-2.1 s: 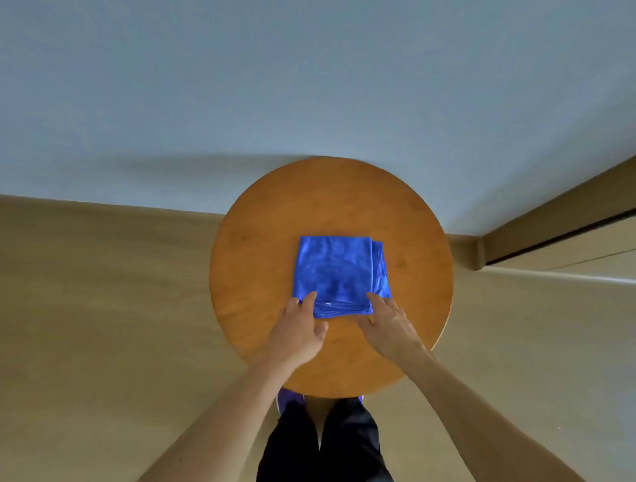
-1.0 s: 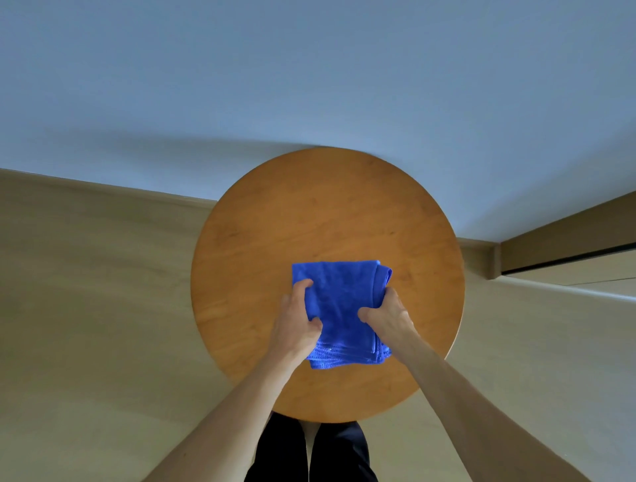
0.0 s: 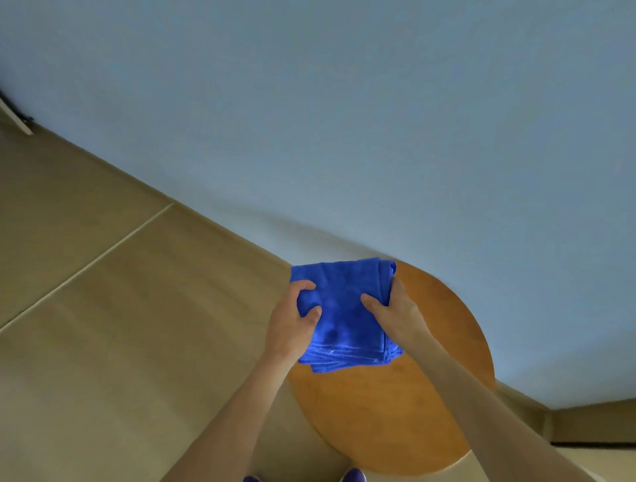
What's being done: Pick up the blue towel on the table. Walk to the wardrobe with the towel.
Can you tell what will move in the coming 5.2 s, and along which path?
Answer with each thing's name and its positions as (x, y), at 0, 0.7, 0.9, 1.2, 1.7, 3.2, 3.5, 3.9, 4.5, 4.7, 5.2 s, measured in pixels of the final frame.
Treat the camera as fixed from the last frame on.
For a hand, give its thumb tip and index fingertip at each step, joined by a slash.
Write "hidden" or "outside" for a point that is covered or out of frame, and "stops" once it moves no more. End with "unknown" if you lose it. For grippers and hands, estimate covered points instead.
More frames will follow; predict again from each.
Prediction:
blue towel: (344, 313) (111, 303) (42, 310) outside outside outside outside outside outside outside outside
left hand: (311, 307)/(310, 286) (72, 295)/(56, 277) outside outside outside outside outside outside outside outside outside
right hand: (361, 294)/(373, 284) (135, 273)/(152, 258) (63, 278)/(83, 257) (2, 265)/(28, 236) outside outside outside outside outside outside outside

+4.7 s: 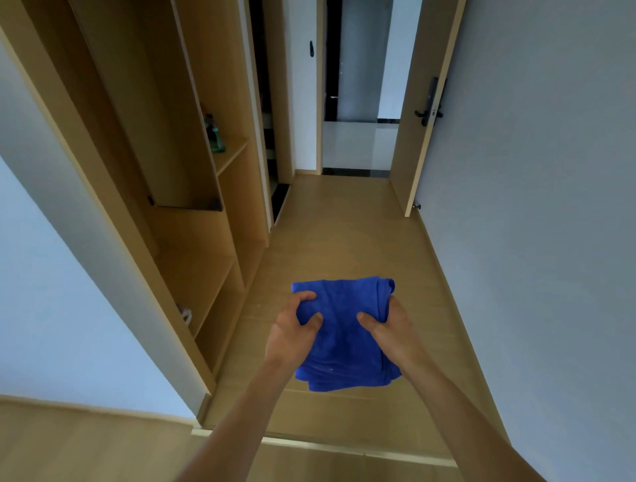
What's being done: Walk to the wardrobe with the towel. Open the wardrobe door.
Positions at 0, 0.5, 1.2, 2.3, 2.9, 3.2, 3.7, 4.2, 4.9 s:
blue towel: (344, 333) (361, 271) (322, 212) (280, 174) (237, 165) (231, 162) (228, 153) (223, 141) (231, 140)
mirrored wardrobe door: (157, 97) (157, 97) (157, 97) (157, 97) (157, 97) (157, 97) (157, 97) (153, 58) (162, 55)
left hand: (318, 312)/(315, 295) (339, 258)/(335, 246) (305, 203)/(303, 195) (262, 172)/(258, 164) (216, 153)/(213, 151) (211, 146)/(208, 144) (210, 136)/(204, 133) (202, 116)/(197, 115) (212, 116)/(211, 116)
right hand: (360, 311)/(363, 300) (371, 254)/(373, 248) (330, 199)/(332, 195) (284, 164)/(282, 160) (240, 157)/(236, 152) (230, 153)/(226, 153) (218, 135)/(210, 134) (205, 115)/(194, 111) (212, 118)/(205, 115)

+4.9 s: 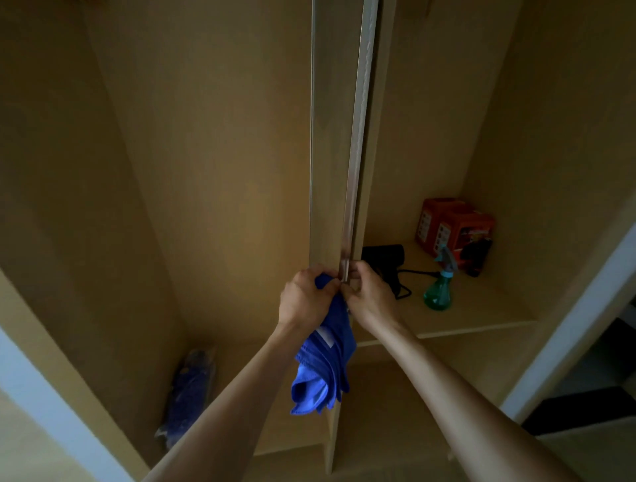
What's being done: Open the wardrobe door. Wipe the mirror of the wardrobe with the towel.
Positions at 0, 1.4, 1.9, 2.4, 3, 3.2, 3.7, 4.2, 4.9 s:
blue towel: (324, 348) (430, 418) (460, 398) (444, 359) (435, 343) (435, 343) (347, 367) (315, 368) (304, 344)
mirrored wardrobe door: (338, 144) (364, 172) (362, 173) (332, 168) (323, 170) (329, 170) (341, 172) (353, 166) (354, 159)
left hand: (335, 280)/(340, 277) (425, 325)/(433, 326) (452, 317)/(453, 307) (436, 295)/(425, 275) (426, 283)/(413, 260) (420, 290)/(409, 266) (322, 294)/(286, 287) (293, 285)/(239, 276) (288, 270)/(241, 258)
right hand: (341, 282)/(340, 267) (423, 327)/(421, 318) (447, 313)/(437, 298) (439, 287)/(431, 274) (429, 276)/(423, 268) (428, 270)/(430, 271) (426, 269)/(428, 272) (423, 269)/(425, 269) (416, 260)/(418, 265)

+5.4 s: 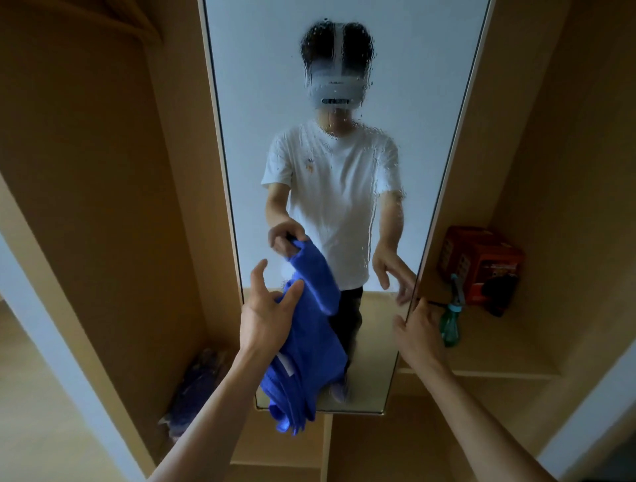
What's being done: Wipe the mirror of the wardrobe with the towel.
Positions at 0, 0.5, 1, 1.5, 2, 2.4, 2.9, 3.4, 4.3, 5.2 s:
blue towel: (303, 353) (328, 330) (322, 329) (304, 291) (312, 275) (346, 242) (370, 185) (364, 144) outside outside
left hand: (298, 277)/(270, 259) (298, 255)/(305, 253) (296, 268)/(295, 272) (280, 254)/(293, 248) (263, 213)/(295, 236) (310, 189)/(318, 214) (367, 157)/(351, 145) (340, 90)/(342, 104) outside outside
right hand: (395, 317)/(414, 302) (374, 292)/(348, 306) (351, 284)/(355, 283) (342, 258)/(339, 251) (326, 247)/(323, 230) (351, 210)/(345, 196) (380, 126)/(367, 143) (351, 76)/(342, 74) outside outside

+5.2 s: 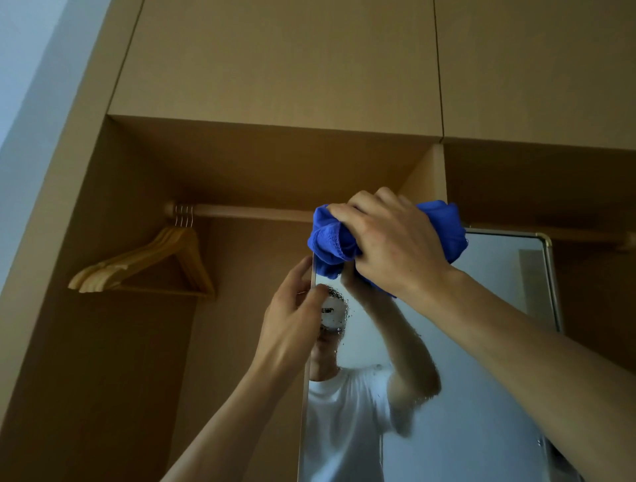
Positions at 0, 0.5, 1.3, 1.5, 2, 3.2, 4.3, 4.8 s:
blue towel: (383, 241) (390, 316) (413, 301) (420, 299) (456, 256) (522, 318) (562, 325) (565, 276)
left hand: (319, 283)/(321, 251) (295, 275)/(314, 265) (338, 314)/(313, 269) (346, 319)/(312, 273) (368, 296)/(316, 261) (420, 251)/(424, 221) (453, 264)/(451, 220) (447, 261)/(441, 216)
right hand: (355, 241)/(333, 208) (349, 331)/(335, 297) (365, 318)/(353, 280) (375, 311)/(362, 274) (418, 271)/(400, 238) (473, 326)/(464, 298) (519, 332)/(504, 302) (536, 270)/(524, 231)

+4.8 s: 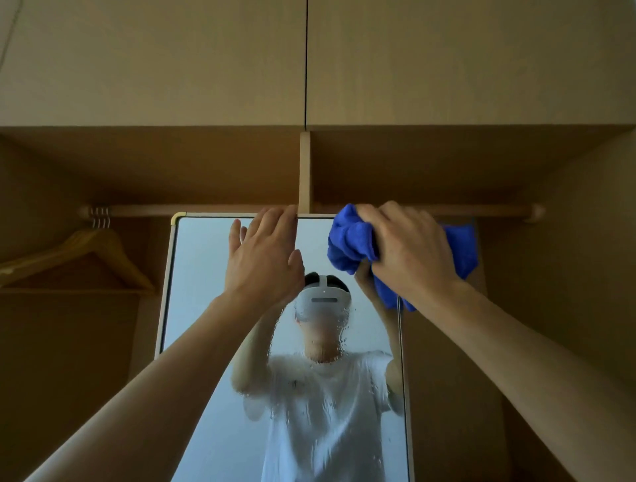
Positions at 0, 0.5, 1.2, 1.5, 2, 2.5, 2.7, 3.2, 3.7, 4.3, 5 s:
blue towel: (397, 253) (395, 269) (338, 270) (269, 267) (186, 275) (255, 267) (239, 270) (217, 276) (213, 350) (235, 289) (245, 363)
left hand: (295, 247)/(291, 204) (262, 243)/(256, 205) (210, 242)/(199, 210) (183, 251)/(176, 212) (154, 275)/(170, 256) (155, 272)/(172, 248) (150, 280)/(170, 249) (118, 280)/(161, 273) (123, 302)/(161, 311) (134, 331)/(168, 352) (161, 356)/(177, 361)
right hand: (373, 249)/(361, 214) (383, 231)/(401, 220) (333, 238)/(353, 212) (261, 241)/(278, 207) (173, 247)/(188, 222) (253, 236)/(267, 216) (232, 242)/(246, 217) (192, 273)/(170, 256) (180, 360)/(160, 341) (207, 288)/(197, 262) (218, 361)/(199, 336)

